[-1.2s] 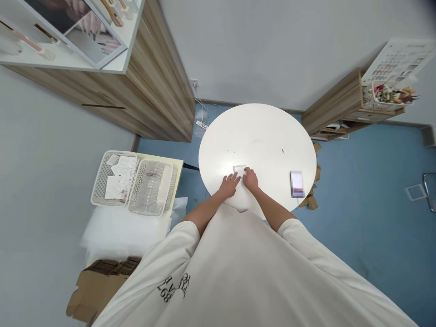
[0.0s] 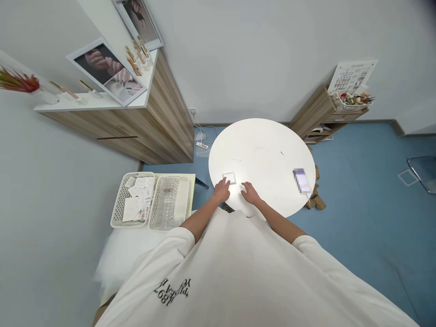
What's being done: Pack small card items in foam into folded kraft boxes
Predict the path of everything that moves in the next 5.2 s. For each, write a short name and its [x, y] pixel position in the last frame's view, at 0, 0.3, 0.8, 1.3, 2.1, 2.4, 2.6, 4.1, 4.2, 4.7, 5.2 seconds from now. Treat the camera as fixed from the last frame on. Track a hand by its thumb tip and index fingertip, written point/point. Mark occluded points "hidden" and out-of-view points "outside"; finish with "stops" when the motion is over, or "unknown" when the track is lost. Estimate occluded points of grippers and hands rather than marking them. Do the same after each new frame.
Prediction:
kraft folding box: hidden hidden hidden hidden outside outside outside outside outside outside [195, 244]
left hand: [227, 192]/[230, 181] [228, 195]/[227, 185] [240, 219]/[236, 207] [216, 261]/[211, 248] outside outside outside outside outside outside [201, 275]/[200, 260]
right hand: [243, 191]/[242, 184] [250, 192]/[247, 187] [260, 208]/[253, 205] [233, 244]/[226, 242] outside outside/[158, 323] outside/[158, 320] outside outside [139, 324]/[119, 323] [224, 237]/[210, 229]

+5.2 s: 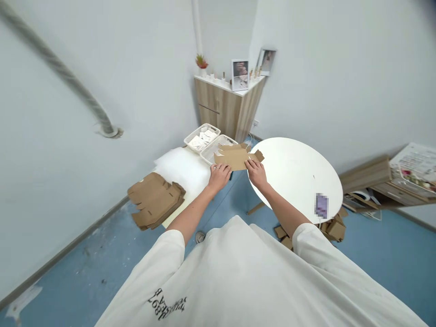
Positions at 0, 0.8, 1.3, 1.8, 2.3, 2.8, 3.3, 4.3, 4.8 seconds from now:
kraft folding box: [236, 157] [289, 174] stops
left hand: [229, 173]/[232, 168] [277, 182]/[278, 183] [272, 179]/[272, 182] [276, 185]/[278, 185] [276, 183]/[282, 182] [277, 184]/[284, 181] [277, 184]/[282, 183] [270, 177]/[272, 174] [277, 182]/[279, 177]
right hand: [250, 170]/[245, 161] [294, 192]/[291, 185] [286, 191]/[282, 188] [286, 191]/[282, 190] [297, 177]/[295, 176] [302, 176]/[296, 179] [286, 187]/[288, 178] stops

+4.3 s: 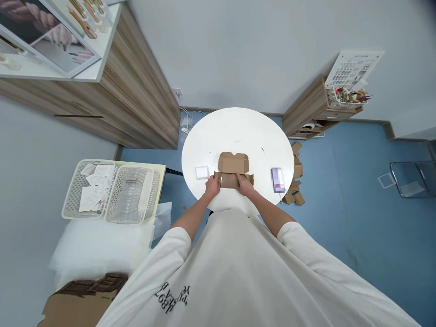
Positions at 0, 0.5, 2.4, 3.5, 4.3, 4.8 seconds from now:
left hand: [218, 184]/[219, 178] [226, 190]/[227, 180] [224, 190]/[229, 176] [224, 189]/[228, 175] [223, 189]/[228, 176] [203, 173]/[198, 170]
right hand: [237, 187]/[237, 173] [237, 188]/[237, 172] [249, 187]/[253, 179] [240, 190]/[241, 186] [241, 189]/[239, 175] [241, 189]/[239, 175]

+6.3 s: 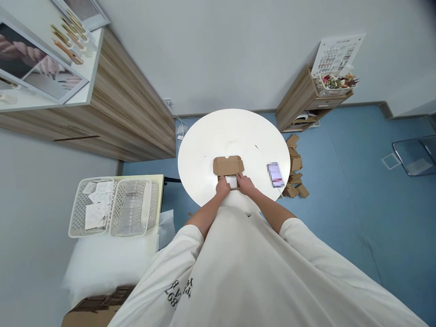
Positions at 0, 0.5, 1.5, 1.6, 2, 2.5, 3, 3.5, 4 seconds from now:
left hand: [229, 185]/[226, 179] [232, 191]/[235, 189] [218, 170]/[217, 170] [216, 166]/[217, 170] [209, 162]/[218, 166] [219, 175]/[220, 173] [220, 190]/[221, 180] [220, 182]/[216, 170] [217, 176]/[218, 170]
right hand: [240, 188]/[235, 174] [239, 188]/[236, 175] [239, 166]/[238, 167] [240, 164]/[238, 168] [249, 159]/[241, 162] [240, 171]/[237, 172] [239, 186]/[238, 180] [242, 181]/[239, 170] [241, 175]/[238, 169]

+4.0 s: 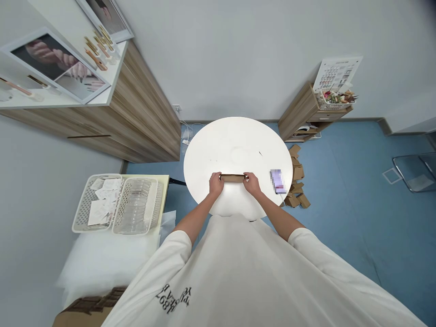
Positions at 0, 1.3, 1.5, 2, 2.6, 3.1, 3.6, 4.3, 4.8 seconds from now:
kraft folding box: [232, 178] [233, 179] [232, 179] [229, 187] [229, 187] [267, 182] [329, 187] [382, 188] [382, 188]
left hand: [222, 179]/[223, 173] [219, 180]/[217, 172] [223, 183]/[223, 174] [222, 195]/[219, 187] [227, 193]/[227, 186] [253, 188]/[253, 180] unknown
right hand: [245, 179]/[243, 173] [249, 178]/[246, 176] [244, 178]/[243, 176] [241, 192]/[242, 187] [240, 192]/[241, 189] [269, 188]/[268, 182] [312, 191]/[312, 187] [321, 193]/[319, 188] [311, 191]/[308, 186]

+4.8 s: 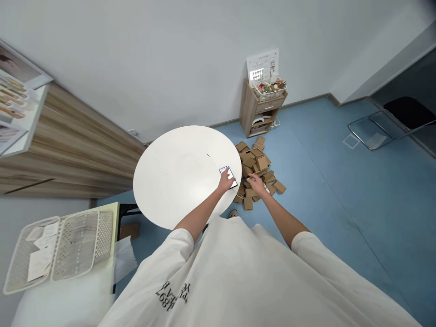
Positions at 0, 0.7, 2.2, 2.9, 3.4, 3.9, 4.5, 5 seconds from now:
empty clear plastic case: hidden hidden hidden hidden [63, 269] [94, 229] [168, 198] [187, 193]
left hand: [236, 178]/[229, 167] [198, 194]/[191, 184] [81, 274]/[81, 262] [67, 290]/[74, 273] [55, 289]/[52, 272] [92, 241]/[91, 229] [167, 208]/[167, 198] [184, 203]/[183, 195]
right hand: [247, 179]/[248, 174] [212, 188]/[213, 183] [102, 243]/[102, 241] [84, 266]/[88, 263] [73, 262]/[79, 258] [99, 227]/[107, 229] [176, 197]/[177, 203] [196, 194]/[195, 194]

